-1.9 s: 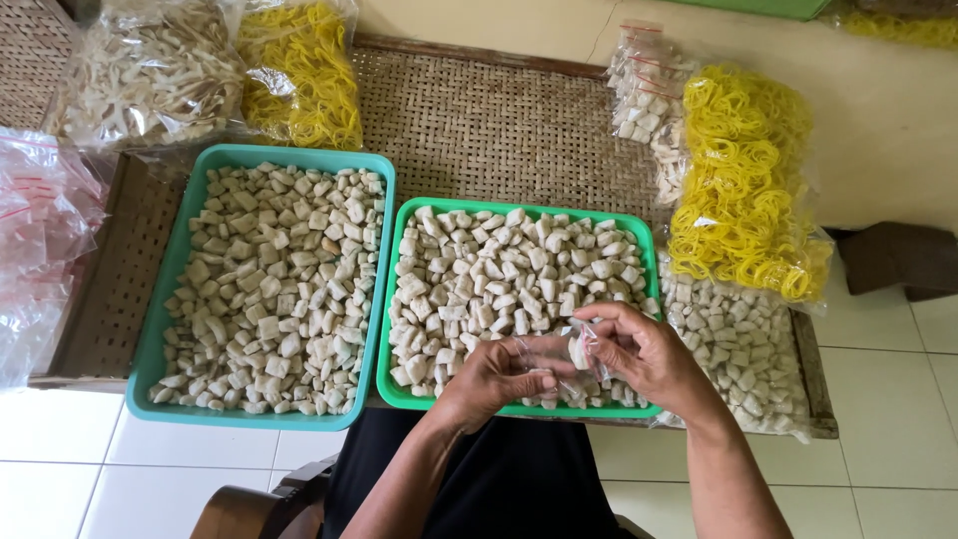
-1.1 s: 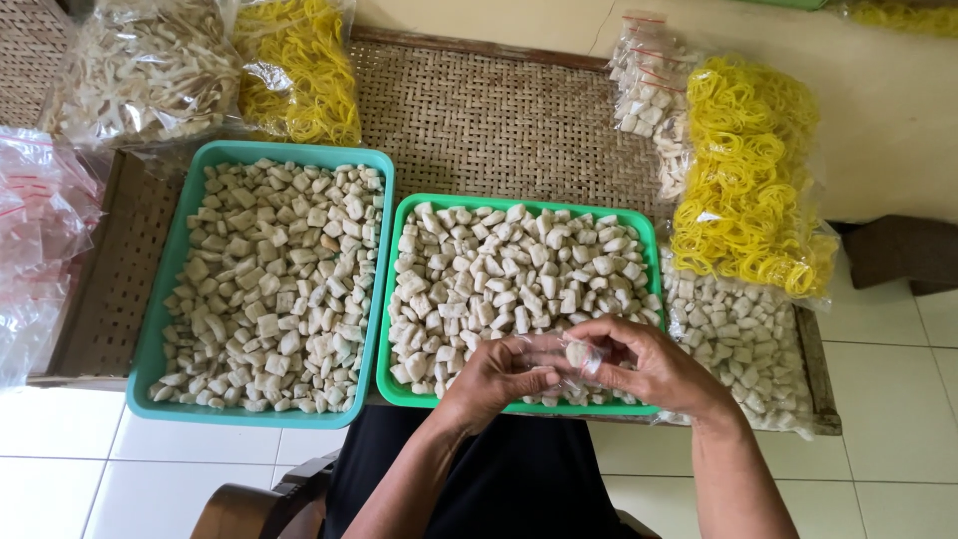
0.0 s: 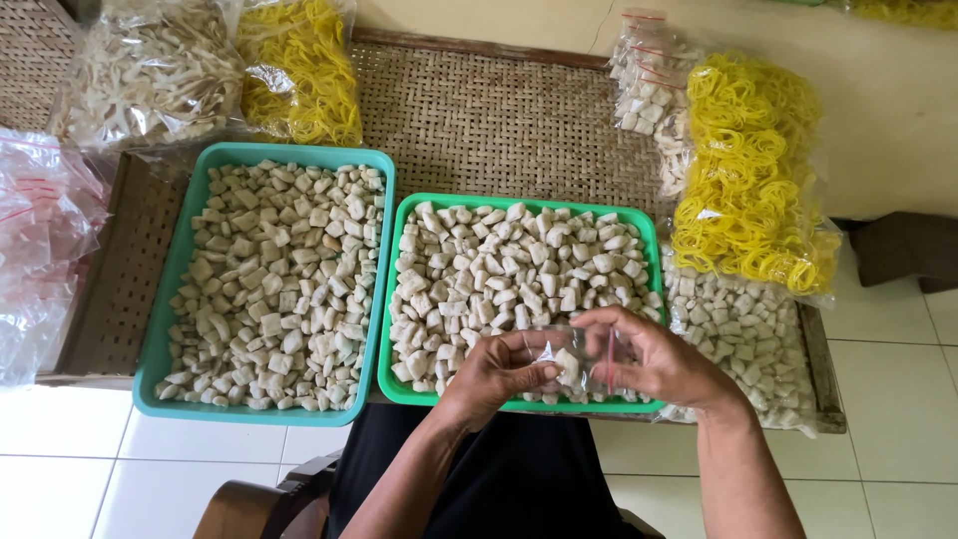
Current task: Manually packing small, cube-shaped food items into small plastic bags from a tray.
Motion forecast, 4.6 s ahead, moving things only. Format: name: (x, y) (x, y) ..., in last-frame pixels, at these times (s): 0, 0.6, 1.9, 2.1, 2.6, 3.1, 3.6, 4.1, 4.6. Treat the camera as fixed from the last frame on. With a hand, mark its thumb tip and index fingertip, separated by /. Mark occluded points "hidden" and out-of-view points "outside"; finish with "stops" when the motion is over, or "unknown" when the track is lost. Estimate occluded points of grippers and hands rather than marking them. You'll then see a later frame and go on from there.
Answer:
small clear zip bag: (572, 361) (577, 368) (572, 370) (572, 370) (570, 370) (485, 285) (468, 281) (491, 285) (528, 310)
off-white food cube: (566, 365) (564, 360) (547, 361) (544, 362) (538, 355) (454, 291) (443, 292) (462, 296) (494, 321)
left hand: (560, 374)/(563, 339) (570, 378)/(572, 346) (573, 392)/(573, 355) (571, 387)/(570, 360) (565, 358)/(569, 357) (466, 293)/(475, 275) (455, 296)/(458, 271) (477, 304)/(479, 275) (513, 333)/(519, 301)
right hand: (593, 372)/(571, 323) (573, 389)/(546, 332) (568, 361)/(554, 343) (564, 361)/(553, 346) (562, 358)/(556, 342) (620, 328)/(610, 292) (625, 291)/(609, 268) (607, 282)/(596, 261) (607, 301)/(593, 270)

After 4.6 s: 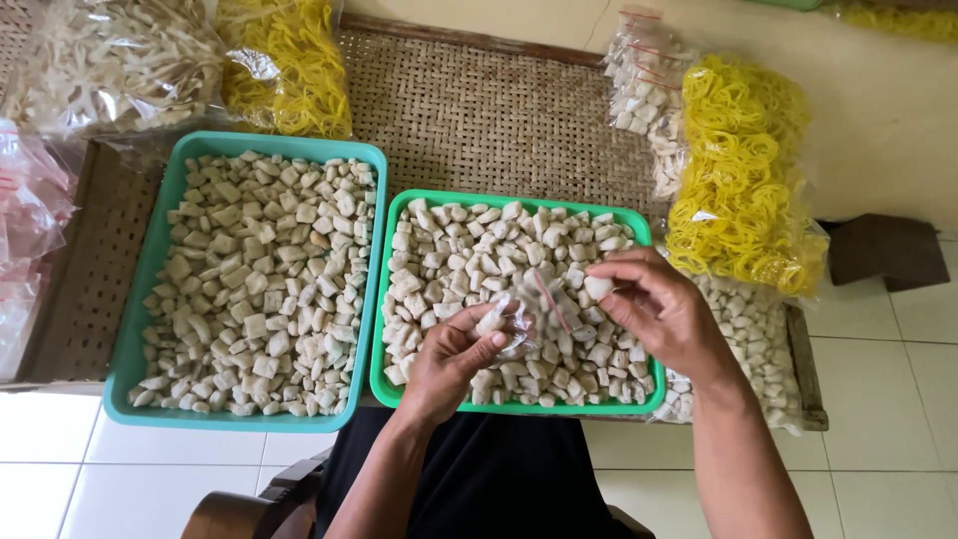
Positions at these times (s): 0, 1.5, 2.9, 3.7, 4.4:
small clear zip bag: (524, 311) (541, 331) (500, 299) (557, 351) (567, 361)
off-white food cube: (489, 322) (512, 330) (466, 305) (521, 345) (536, 355)
off-white food cube: (599, 286) (543, 345) (496, 315) (543, 366) (561, 379)
left hand: (509, 335)/(514, 302) (531, 341)/(538, 313) (477, 307)/(483, 286) (538, 351)/(547, 333) (550, 364)/(561, 348)
right hand: (604, 303)/(591, 272) (564, 355)/(560, 345) (598, 360)/(596, 341) (620, 352)/(618, 332) (613, 359)/(604, 318)

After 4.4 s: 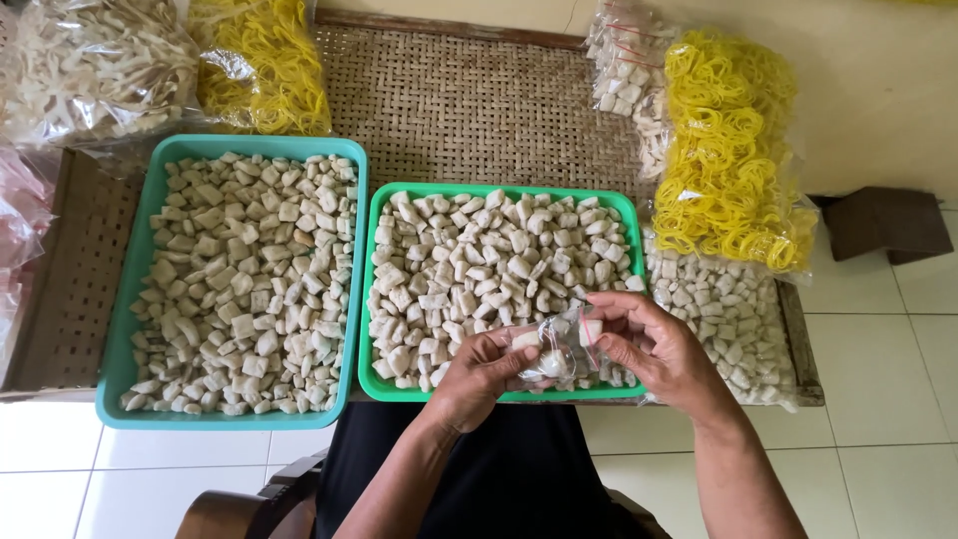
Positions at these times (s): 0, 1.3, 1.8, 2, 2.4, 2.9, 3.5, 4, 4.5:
small clear zip bag: (555, 346) (580, 361) (559, 356) (536, 317) (529, 316) (519, 307) (514, 298) (540, 319) (556, 341)
off-white food cube: (525, 341) (544, 354) (529, 346) (492, 318) (493, 321) (481, 317) (477, 312) (501, 327) (518, 342)
off-white food cube: (551, 364) (572, 377) (557, 368) (521, 336) (522, 330) (510, 324) (508, 317) (529, 335) (544, 353)
off-white food cube: (590, 331) (573, 350) (565, 347) (521, 312) (520, 309) (505, 302) (499, 297) (526, 314) (546, 332)
off-white food cube: hidden hidden hidden hidden hidden hidden hidden (598, 309) (593, 337)
left hand: (539, 349)/(550, 333) (567, 370)/(572, 341) (552, 351)/(554, 337) (512, 321)/(515, 313) (523, 340)/(519, 307) (510, 332)/(505, 300) (509, 324)/(501, 291) (529, 348)/(523, 309) (547, 372)/(544, 330)
right hand: (601, 342)/(591, 301) (584, 362)/(570, 329) (599, 357)/(588, 329) (634, 309)/(629, 283) (594, 320)/(593, 295) (600, 329)/(599, 302) (590, 322)/(579, 304) (610, 324)/(610, 294) (602, 338)/(595, 321)

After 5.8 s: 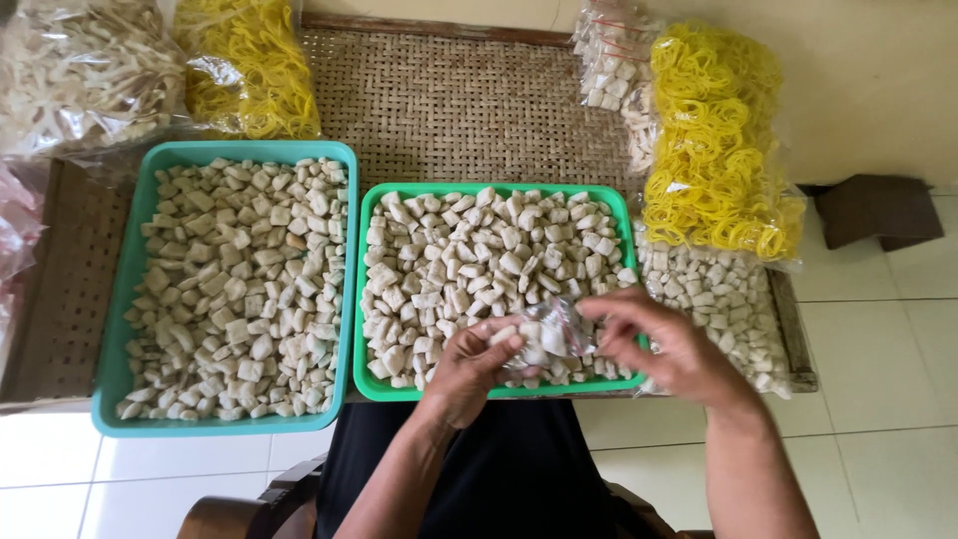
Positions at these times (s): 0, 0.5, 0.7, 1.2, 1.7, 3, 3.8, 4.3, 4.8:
small clear zip bag: (548, 332) (449, 283) (404, 264) (426, 268) (475, 293) (520, 329) (530, 333) (528, 336) (532, 364)
off-white food cube: (555, 338) (453, 284) (416, 265) (435, 272) (485, 299) hidden hidden hidden hidden
off-white food cube: hidden hidden hidden hidden (547, 266) (537, 332) (544, 340) (544, 340) hidden
left hand: (520, 337)/(527, 322) (417, 297)/(426, 276) (385, 286)/(391, 261) (404, 288)/(409, 262) (452, 306)/(459, 284) (504, 333)/(510, 315) (516, 343)/(522, 317) (523, 349)/(524, 321) (530, 339)/(532, 323)
right hand: (607, 349)/(583, 305) (622, 271)/(605, 251) (593, 269)/(575, 253) (537, 272)/(524, 261) (564, 285)/(559, 266) (551, 314)/(550, 302) (554, 314)/(545, 308) (561, 335)/(544, 311) (542, 354)/(539, 337)

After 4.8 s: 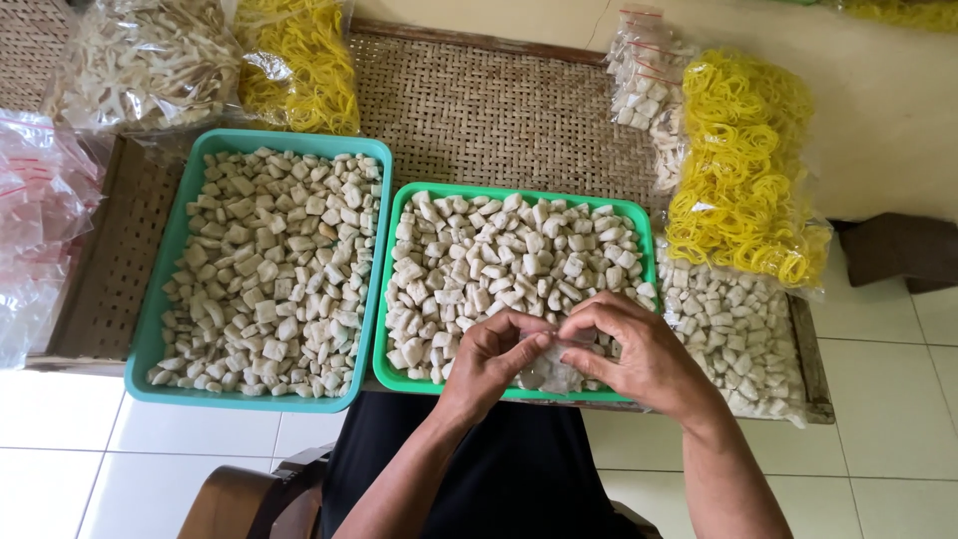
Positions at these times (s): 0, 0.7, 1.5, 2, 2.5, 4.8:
small clear zip bag: (552, 364) (549, 358) (554, 323) (658, 112) (646, 111) (629, 125)
left hand: (553, 340)/(555, 325) (552, 325)/(551, 319) (516, 293)/(545, 294) (484, 274)/(504, 270) (485, 265)/(503, 262) (190, 170)/(178, 144)
right hand: (563, 355)/(562, 338) (557, 334)/(560, 322) (584, 319)/(586, 320) (680, 109)/(681, 108) (667, 95)/(665, 96) unknown

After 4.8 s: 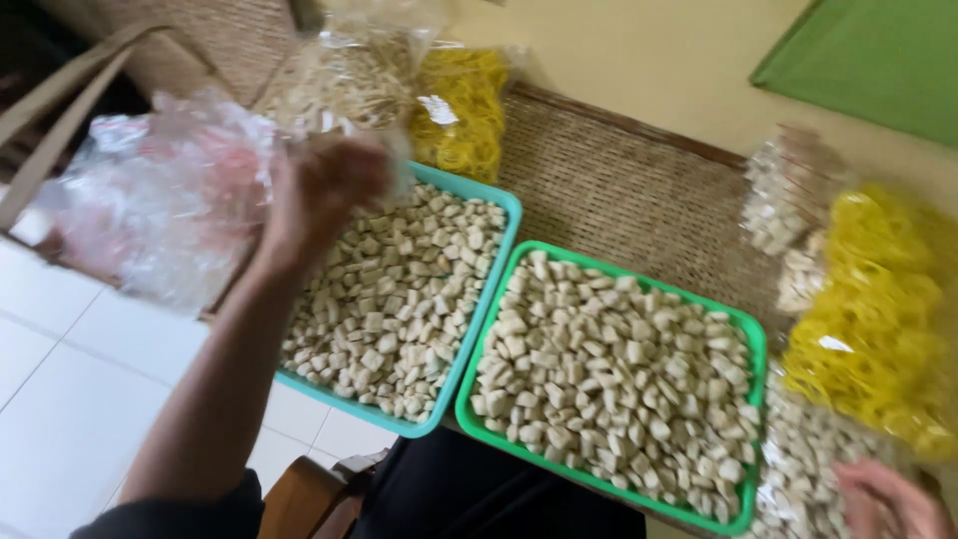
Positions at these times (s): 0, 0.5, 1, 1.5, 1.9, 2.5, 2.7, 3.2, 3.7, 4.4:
small clear zip bag: (386, 162) (675, 434) (655, 416) (637, 413) (635, 413) (654, 436) (655, 426) (673, 381) (672, 397) (706, 297)
left hand: (384, 184)/(383, 161) (654, 436)/(667, 435) (627, 405)/(623, 374) (637, 418)/(614, 419) (632, 418)/(614, 423) (655, 450)/(645, 391) (654, 423)/(650, 408) (652, 385)/(694, 359) (657, 389)/(655, 374) (691, 293)/(684, 290)

